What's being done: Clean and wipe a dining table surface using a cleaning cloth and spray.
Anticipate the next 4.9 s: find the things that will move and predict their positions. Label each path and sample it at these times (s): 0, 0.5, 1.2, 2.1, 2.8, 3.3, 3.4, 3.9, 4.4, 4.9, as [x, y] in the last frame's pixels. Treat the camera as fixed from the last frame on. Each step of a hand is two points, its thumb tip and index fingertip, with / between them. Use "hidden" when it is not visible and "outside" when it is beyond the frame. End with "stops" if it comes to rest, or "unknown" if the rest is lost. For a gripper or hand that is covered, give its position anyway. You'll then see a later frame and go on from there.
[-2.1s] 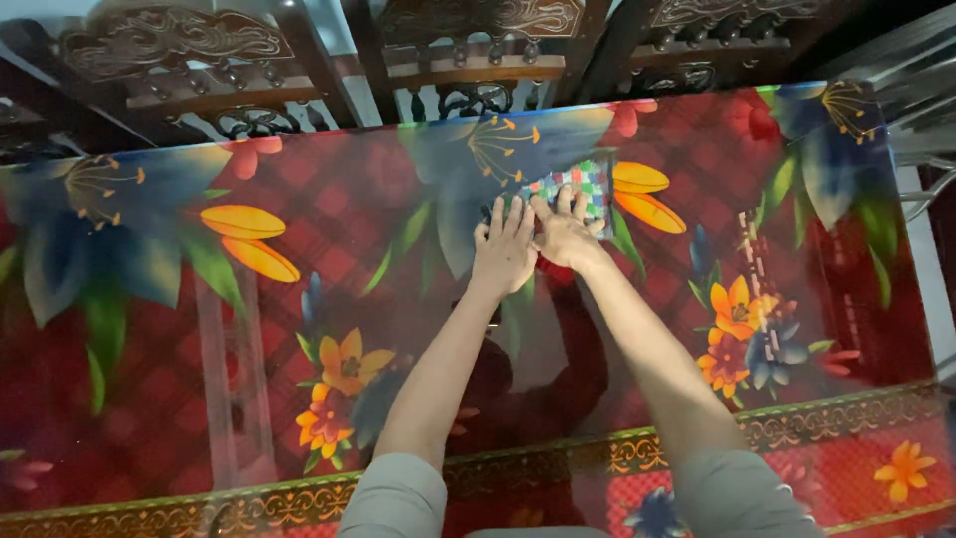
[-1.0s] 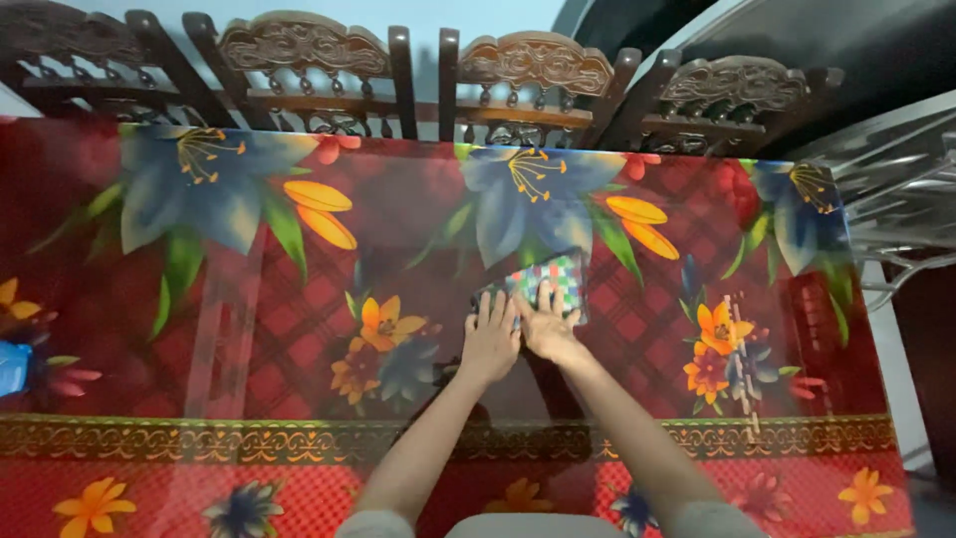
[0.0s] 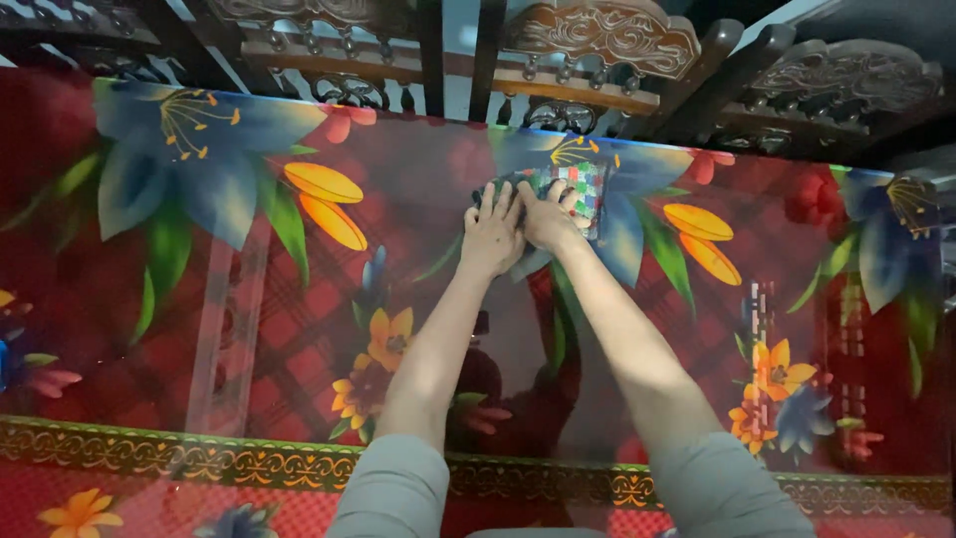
multicolored checkered cloth: [553, 200] [536, 263] [511, 273] [568, 138] [734, 198] [654, 212] [626, 197] [533, 133] [511, 189] [500, 285]
left hand: [518, 232]/[521, 196] [509, 303]/[507, 267] [482, 321]/[482, 284] [542, 183]/[547, 144] [696, 218]/[716, 190] [611, 236]/[626, 206] [589, 222]/[602, 191] [497, 172]/[503, 138] [481, 242]/[477, 207] [474, 333]/[471, 296]
right hand: [524, 232]/[522, 186] [519, 294]/[511, 258] [494, 311]/[483, 271] [554, 166]/[550, 139] [707, 212]/[723, 188] [629, 224]/[638, 195] [605, 207]/[614, 181] [514, 159]/[512, 130] [494, 225]/[482, 198] [486, 320]/[476, 290]

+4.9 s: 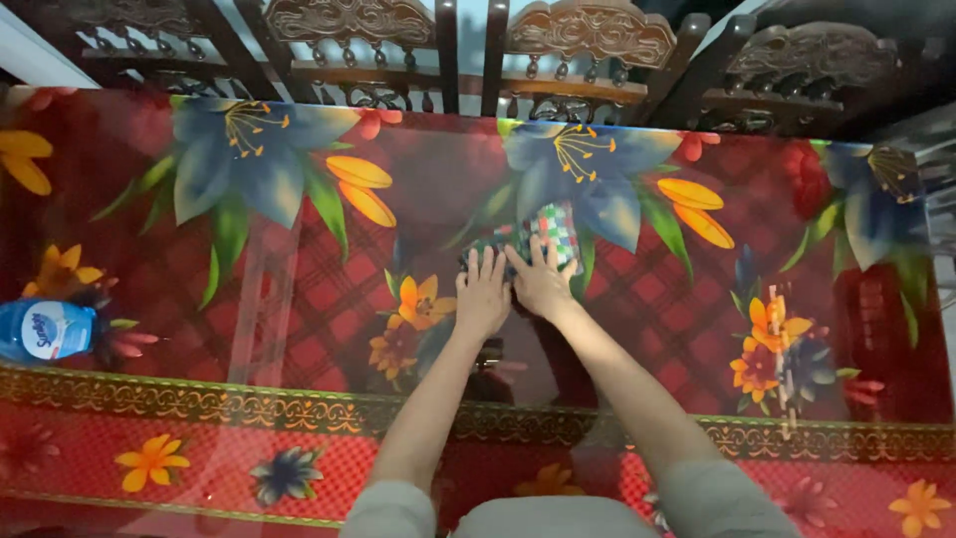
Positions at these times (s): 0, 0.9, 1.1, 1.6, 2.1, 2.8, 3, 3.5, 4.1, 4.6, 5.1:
multicolored checkered cloth: [529, 244] [529, 149] [530, 170] [543, 252] [571, 215] [574, 176] [563, 202] [514, 283] [496, 161] [488, 177] [472, 280]
left hand: [507, 287]/[503, 255] [499, 176]/[500, 150] [502, 200]/[501, 172] [524, 292]/[518, 261] [557, 244]/[563, 216] [566, 206]/[574, 178] [554, 233]/[562, 204] [504, 316]/[506, 286] [492, 187]/[494, 160] [483, 205]/[483, 177] [470, 316]/[469, 283]
right hand: [518, 275]/[507, 250] [508, 174]/[504, 150] [511, 193]/[507, 170] [531, 287]/[526, 269] [563, 239]/[567, 227] [574, 199]/[579, 189] [564, 226]/[569, 215] [514, 304]/[518, 294] [499, 179]/[505, 169] [489, 194]/[496, 189] [477, 299]/[482, 294]

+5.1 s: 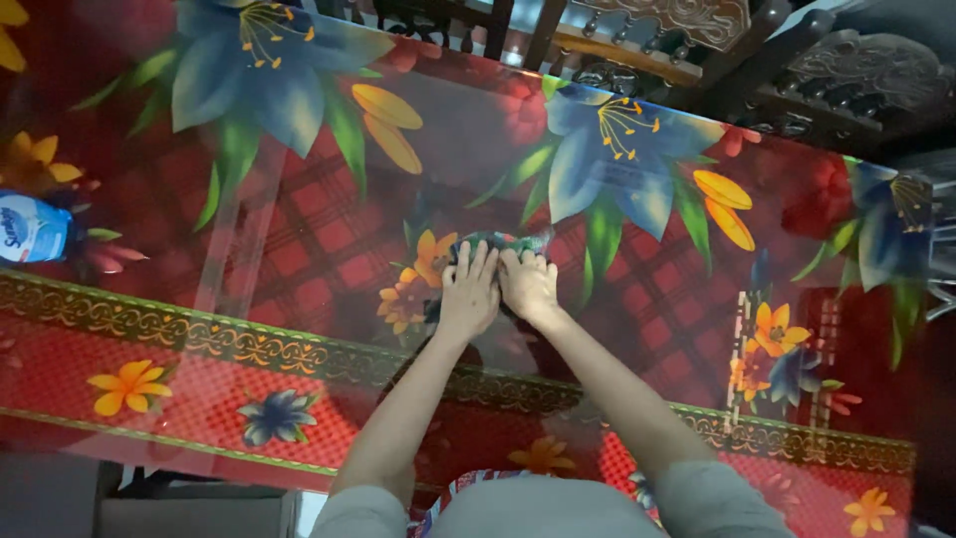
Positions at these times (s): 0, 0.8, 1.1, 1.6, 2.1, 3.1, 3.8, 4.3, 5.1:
multicolored checkered cloth: [500, 247] [503, 109] [504, 113] [523, 226] [569, 264] [619, 186] [627, 263] [693, 168] [657, 264]
left hand: [494, 284]/[497, 249] [499, 137]/[500, 106] [499, 142]/[498, 110] [517, 265]/[519, 229] [558, 301]/[569, 266] [603, 221]/[615, 188] [607, 297]/[626, 266] [673, 196]/[692, 164] [641, 301]/[653, 267]
right hand: [502, 267]/[507, 263] [504, 124]/[510, 122] [503, 121]/[509, 124] [522, 245]/[528, 241] [565, 290]/[571, 283] [610, 212]/[617, 203] [616, 287]/[626, 284] [683, 188]/[692, 178] [643, 287]/[650, 279]

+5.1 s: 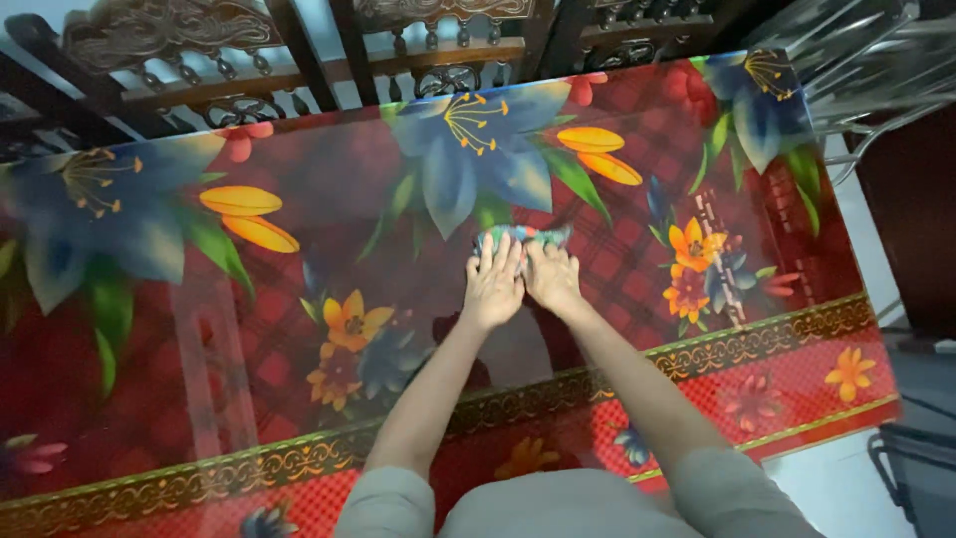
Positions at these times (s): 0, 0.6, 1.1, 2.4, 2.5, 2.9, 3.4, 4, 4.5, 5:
multicolored checkered cloth: [523, 239] [553, 206] [578, 120] [443, 285] [435, 268] [429, 198] [320, 157] [461, 98] [266, 99] [392, 138]
left hand: [520, 281]/[519, 244] [544, 244]/[550, 209] [565, 144]/[571, 115] [446, 324]/[435, 290] [436, 306]/[428, 273] [424, 233]/[422, 199] [313, 225]/[306, 207] stops
right hand: [523, 264]/[528, 253] [552, 235]/[557, 224] [573, 137]/[578, 126] [452, 306]/[452, 296] [443, 288]/[444, 279] [430, 213]/[436, 206] [333, 178]/[344, 173] [448, 115]/[461, 113] [260, 121]/[265, 111] [393, 159]/[399, 157]

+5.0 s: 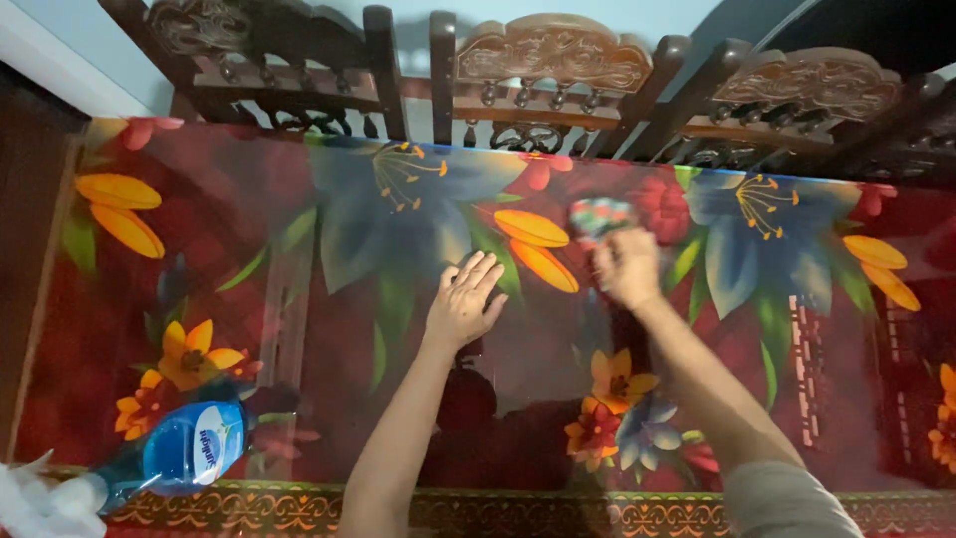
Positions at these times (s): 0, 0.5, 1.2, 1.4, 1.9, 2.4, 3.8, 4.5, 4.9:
multicolored checkered cloth: [605, 224] [551, 145] [541, 155] [590, 158] [694, 167] [466, 149] [545, 171] [661, 243] [698, 210]
left hand: [505, 299]/[502, 270] [524, 294]/[520, 263] [522, 298]/[520, 272] [521, 301]/[518, 274] [522, 305]/[520, 274] [525, 309]/[518, 280] [510, 322]/[508, 292] [507, 329]/[503, 300] [520, 322]/[517, 298]
right hand: [597, 245]/[602, 245] [534, 154]/[552, 135] [532, 148]/[542, 148] [587, 164]/[597, 164] [680, 183]/[693, 188] [457, 184]/[463, 169] [538, 202]/[549, 196] [660, 269]/[667, 265] [677, 229]/[689, 235]

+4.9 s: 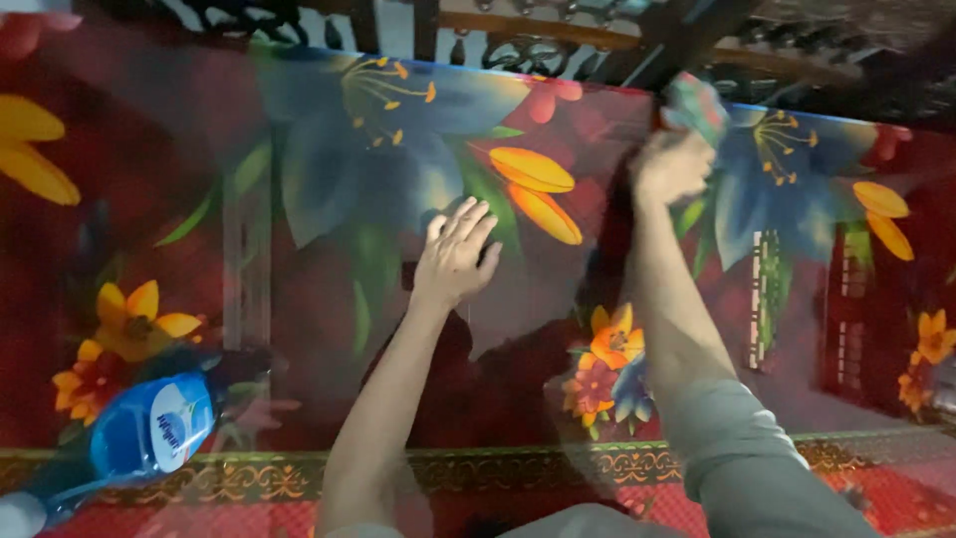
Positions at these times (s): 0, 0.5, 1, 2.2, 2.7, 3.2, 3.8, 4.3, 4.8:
multicolored checkered cloth: [693, 117] [442, 144] [736, 193] [675, 285] [606, 288] [532, 409] [506, 223] [492, 353] [488, 310]
left hand: [499, 248]/[495, 222] [491, 251]/[486, 228] [490, 260]/[489, 236] [664, 318]/[683, 295] [581, 299]/[594, 287] [528, 440]/[523, 412] [502, 248]/[504, 223] [478, 386]/[484, 359] [485, 341]/[484, 317]
right hand: [669, 139]/[681, 146] [453, 177]/[458, 163] [727, 222]/[740, 218] [662, 310]/[667, 294] [587, 316]/[624, 285] [546, 431]/[540, 406] [519, 244]/[515, 216] [504, 368]/[497, 339] [505, 327]/[492, 300]

